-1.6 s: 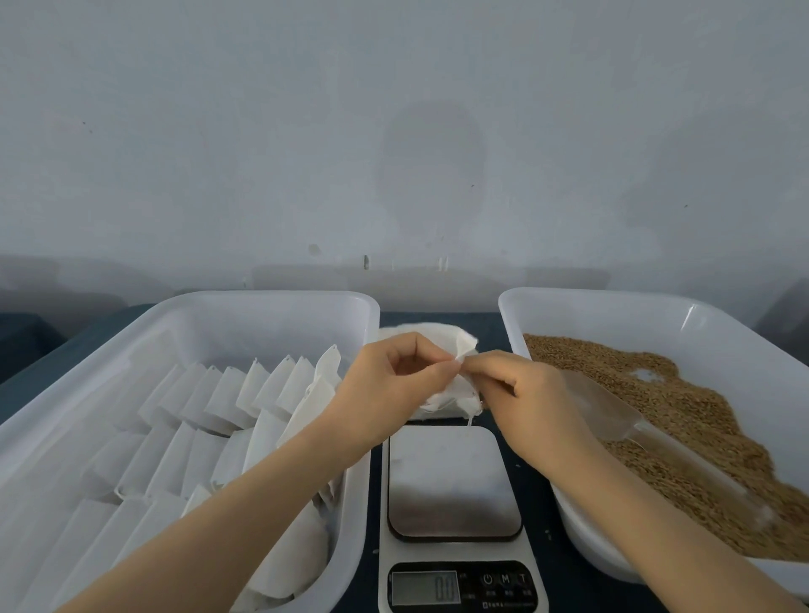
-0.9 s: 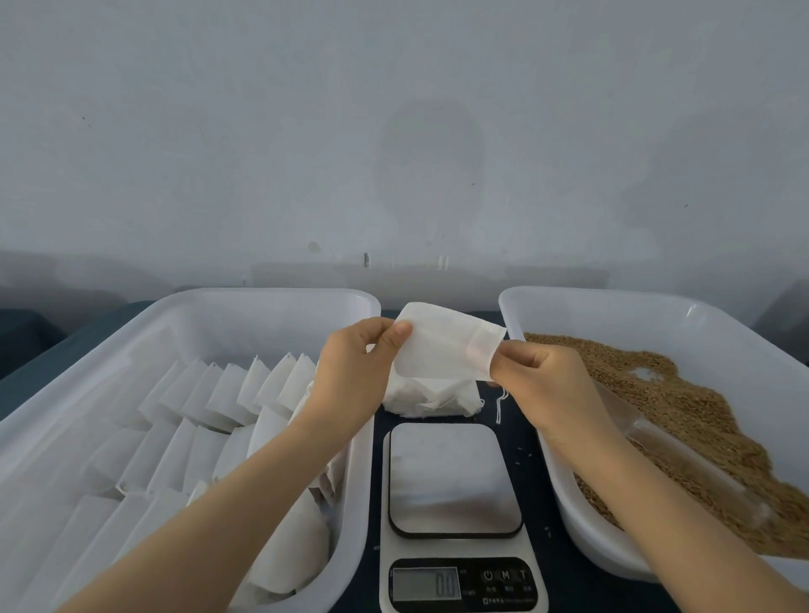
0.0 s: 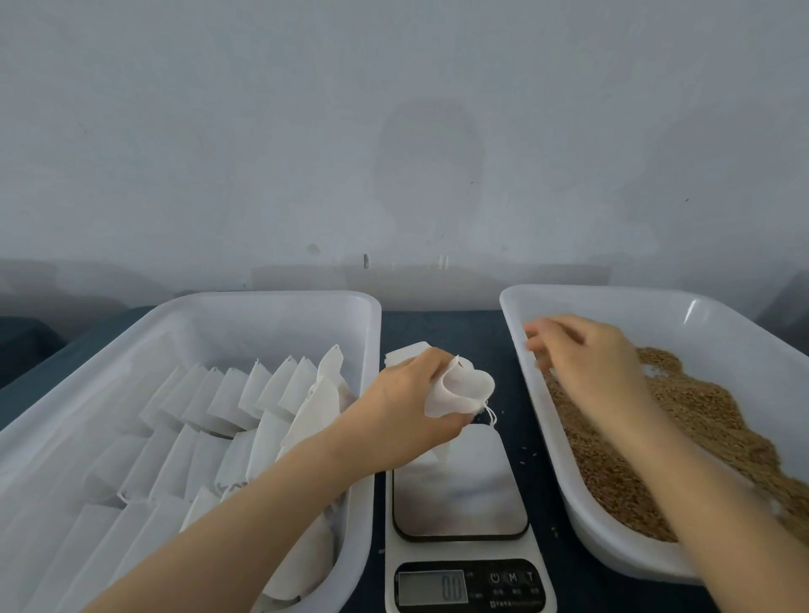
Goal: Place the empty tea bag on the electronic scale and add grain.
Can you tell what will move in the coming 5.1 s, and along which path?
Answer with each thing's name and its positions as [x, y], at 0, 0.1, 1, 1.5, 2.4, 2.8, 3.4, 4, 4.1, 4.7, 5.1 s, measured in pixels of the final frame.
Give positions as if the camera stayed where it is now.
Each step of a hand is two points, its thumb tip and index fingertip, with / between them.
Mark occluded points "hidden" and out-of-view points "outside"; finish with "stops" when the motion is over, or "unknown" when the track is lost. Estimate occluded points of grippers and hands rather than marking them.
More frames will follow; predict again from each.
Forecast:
white drawstring tea bag: [449, 396] [455, 402] [457, 429] [457, 430] [458, 431] [448, 410] [445, 394] [449, 405] [449, 406] [466, 405] [465, 409]
clear plastic scoop: [639, 423] [639, 423] [634, 373] [606, 412] [604, 374] [609, 349] [530, 353] [511, 368] [502, 370] hidden hidden
left hand: [472, 411]/[462, 370] [475, 421]/[468, 376] [478, 443]/[477, 392] [477, 445]/[477, 397] [478, 443]/[479, 389] [461, 420]/[461, 378] [453, 394]/[441, 358] [474, 412]/[443, 382] [474, 416]/[445, 382] [497, 424]/[468, 422] [491, 423]/[464, 389]
right hand: [546, 326]/[528, 341] [591, 348]/[592, 361] [625, 389]/[659, 379] [577, 402]/[593, 392] [574, 392]/[608, 374] [605, 352]/[616, 342] [574, 354]/[560, 326] [573, 360]/[546, 335] [577, 360]/[547, 337] [608, 305]/[553, 306] [602, 314]/[561, 304]

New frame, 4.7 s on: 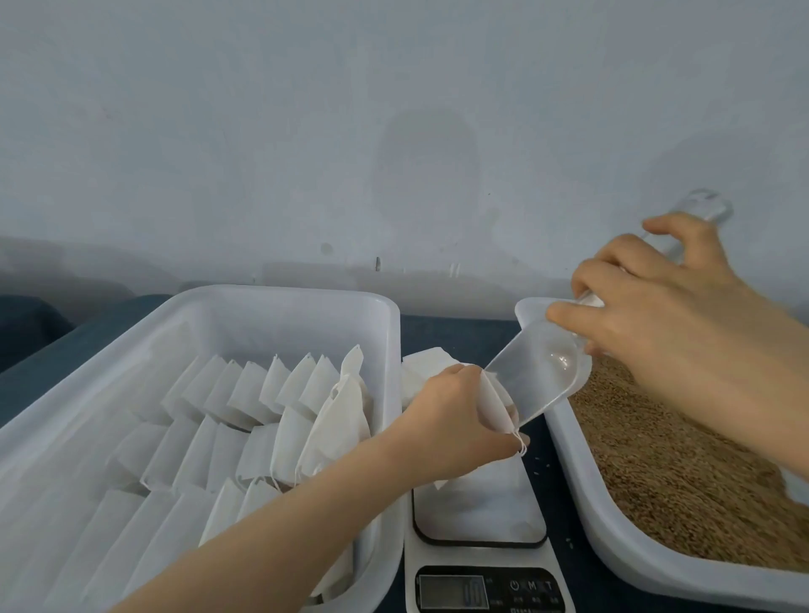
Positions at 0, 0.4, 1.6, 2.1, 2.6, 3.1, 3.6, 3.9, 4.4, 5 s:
white drawstring tea bag: [493, 411] [489, 416] [483, 440] [483, 439] [483, 439] [483, 439] [484, 439] [483, 439] [482, 436] [489, 435]
clear plastic scoop: [556, 354] [553, 361] [646, 424] [614, 424] [618, 413] [612, 403] [604, 368] [601, 362] [582, 369] [569, 387]
left hand: [523, 432]/[496, 429] [516, 431]/[488, 395] [506, 444]/[497, 408] [505, 445]/[498, 411] [505, 443]/[497, 411] [506, 445]/[496, 412] [508, 446]/[497, 406] [507, 445]/[496, 410] [505, 440]/[489, 404] [516, 444]/[492, 400]
right hand: [645, 321]/[590, 319] [635, 330]/[598, 318] [671, 445]/[683, 402] [614, 447]/[634, 438] [620, 431]/[640, 427] [599, 429]/[629, 425] [616, 390]/[632, 377] [621, 387]/[626, 362] [630, 377]/[616, 351] [623, 376]/[605, 352]

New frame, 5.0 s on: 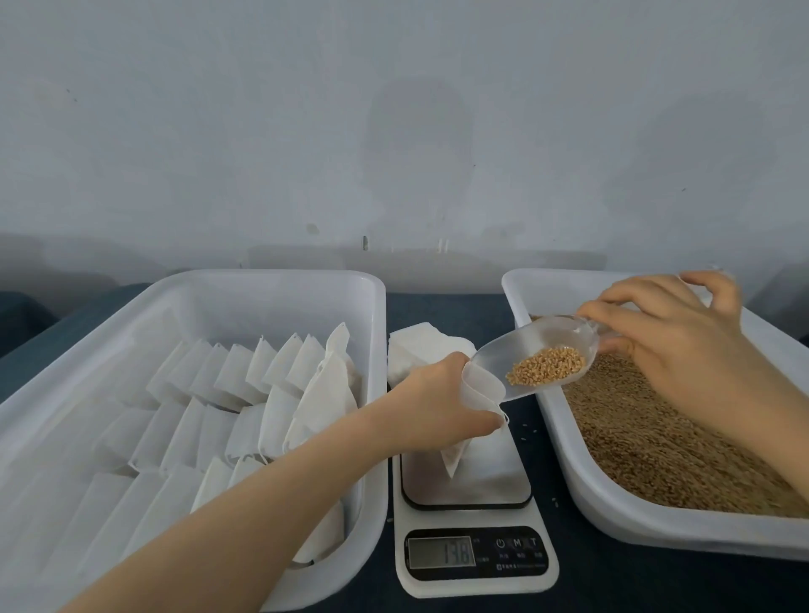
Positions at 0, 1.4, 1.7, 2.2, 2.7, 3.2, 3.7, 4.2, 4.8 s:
white drawstring tea bag: [474, 404] [473, 416] [473, 420] [470, 419] [469, 419] [462, 423] [476, 404] [475, 386] [467, 400]
clear plastic scoop: [550, 353] [538, 337] [538, 334] [610, 358] [596, 390] [606, 380] stops
left hand: [500, 411]/[477, 370] [504, 400]/[477, 357] [501, 397]/[473, 355] [501, 395]/[475, 361] [501, 397]/[475, 362] [477, 407]/[487, 357] [482, 395]/[477, 347] [461, 362]/[439, 366] [452, 373]/[463, 369]
right hand: [603, 340]/[586, 317] [599, 308]/[567, 283] [600, 290]/[574, 275] [628, 376]/[646, 392] [595, 384]/[624, 383] [465, 398]/[464, 415] [488, 372]/[476, 363] [504, 350]/[492, 334] [484, 381]/[488, 385]

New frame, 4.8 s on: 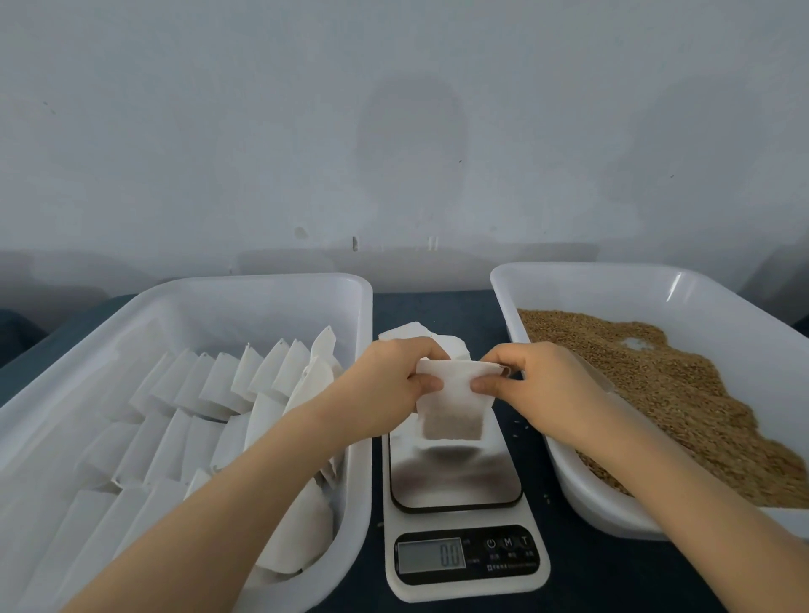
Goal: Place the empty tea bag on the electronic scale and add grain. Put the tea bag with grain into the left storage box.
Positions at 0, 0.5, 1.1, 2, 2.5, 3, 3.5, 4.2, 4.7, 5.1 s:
white drawstring tea bag: [454, 399] [453, 405] [452, 405] [451, 405] [452, 405] [453, 406] [453, 407] [457, 408] [427, 365] [213, 298]
left hand: [437, 373]/[449, 368] [442, 388]/[450, 375] [445, 388]/[451, 373] [446, 388]/[452, 373] [446, 387]/[452, 372] [447, 390]/[453, 375] [448, 391]/[452, 376] [464, 389]/[453, 390] [407, 346]/[382, 361] [199, 292]/[196, 306]
right hand: [470, 380]/[474, 383] [466, 380]/[467, 382] [465, 380]/[468, 383] [466, 381]/[466, 382] [464, 380]/[468, 382] [466, 379]/[467, 386] [467, 380]/[468, 387] [460, 394]/[465, 400] [468, 371]/[465, 369] [467, 378]/[462, 375]

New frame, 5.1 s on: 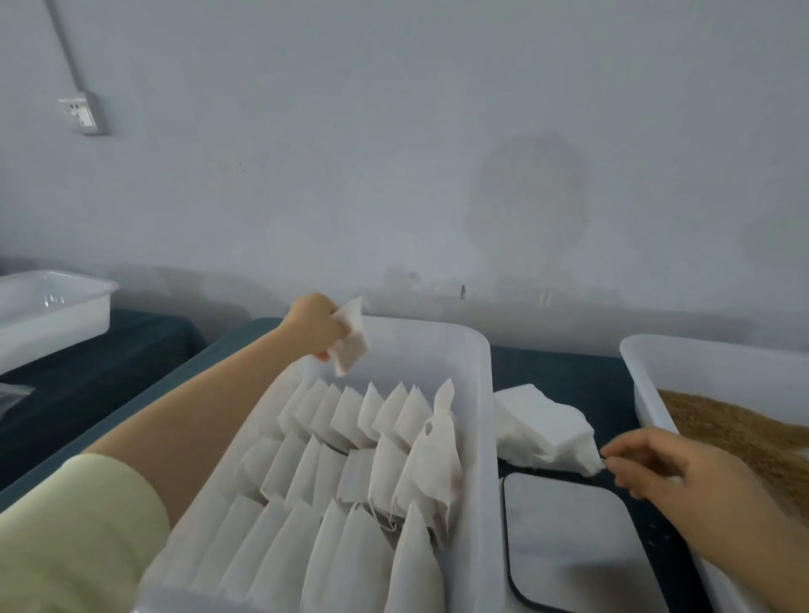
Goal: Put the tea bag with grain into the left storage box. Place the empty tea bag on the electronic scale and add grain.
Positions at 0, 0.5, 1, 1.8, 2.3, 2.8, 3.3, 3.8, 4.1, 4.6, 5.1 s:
white drawstring tea bag: [348, 336] [305, 364] hidden hidden hidden hidden hidden hidden hidden hidden hidden
white drawstring tea bag: hidden hidden hidden [548, 416] [541, 349] [635, 489] [599, 480] [598, 472] [602, 454] [611, 423] [607, 413]
left hand: [338, 329]/[334, 342] [284, 353]/[288, 353] [564, 405]/[540, 402] [535, 387]/[526, 389] [526, 334]/[534, 344] [613, 466]/[636, 468] [602, 436]/[585, 423] [612, 434]/[578, 418] [628, 436]/[581, 414] [560, 389]/[533, 371] [557, 390]/[543, 364]
right hand: [604, 466]/[601, 463] [600, 463]/[599, 464] [606, 451]/[603, 458] [598, 450]/[598, 458] [617, 433]/[612, 434] [622, 426]/[593, 413] [607, 441]/[601, 400] [618, 450]/[617, 435] [627, 455]/[601, 458] [670, 439]/[623, 423] [648, 425]/[636, 437]

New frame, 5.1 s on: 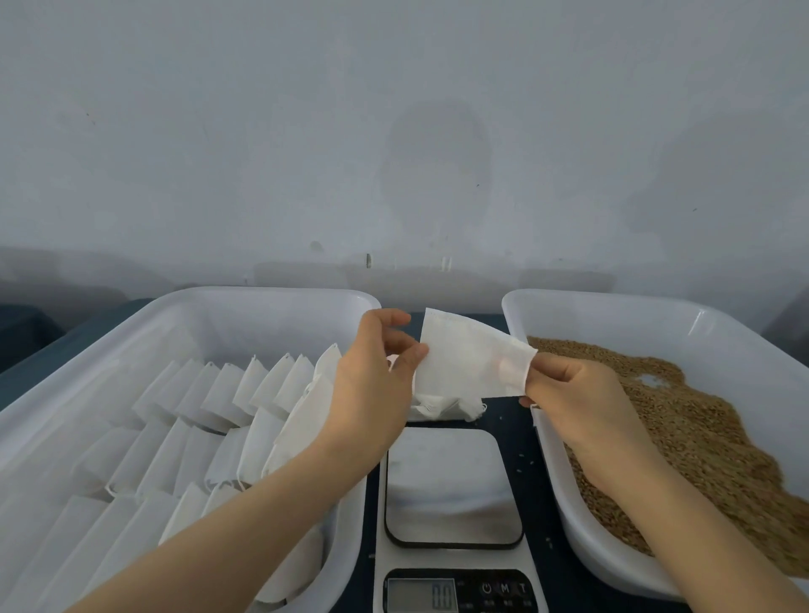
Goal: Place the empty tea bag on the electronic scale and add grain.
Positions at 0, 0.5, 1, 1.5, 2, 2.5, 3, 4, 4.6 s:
clear plastic scoop: hidden hidden hidden [603, 432] [641, 386] [639, 417] [608, 423] [605, 388] [584, 380]
white drawstring tea bag: [469, 358] [468, 395] [467, 395] [469, 405] [468, 413] [468, 417] [470, 421] [468, 422] [470, 408]
left hand: [427, 341]/[412, 317] [496, 417]/[478, 350] [478, 412]/[463, 369] [490, 428]/[481, 369] [485, 432]/[478, 376] [487, 435]/[480, 376] [488, 440]/[481, 379] [484, 442]/[482, 381] [481, 432]/[470, 374]
right hand: [502, 364]/[495, 377] [478, 393]/[472, 400] [492, 367]/[477, 379] [586, 428]/[619, 460] [633, 405]/[663, 405] [638, 446]/[655, 437] [599, 449]/[616, 454] [594, 409]/[630, 406] [640, 399]/[618, 354]

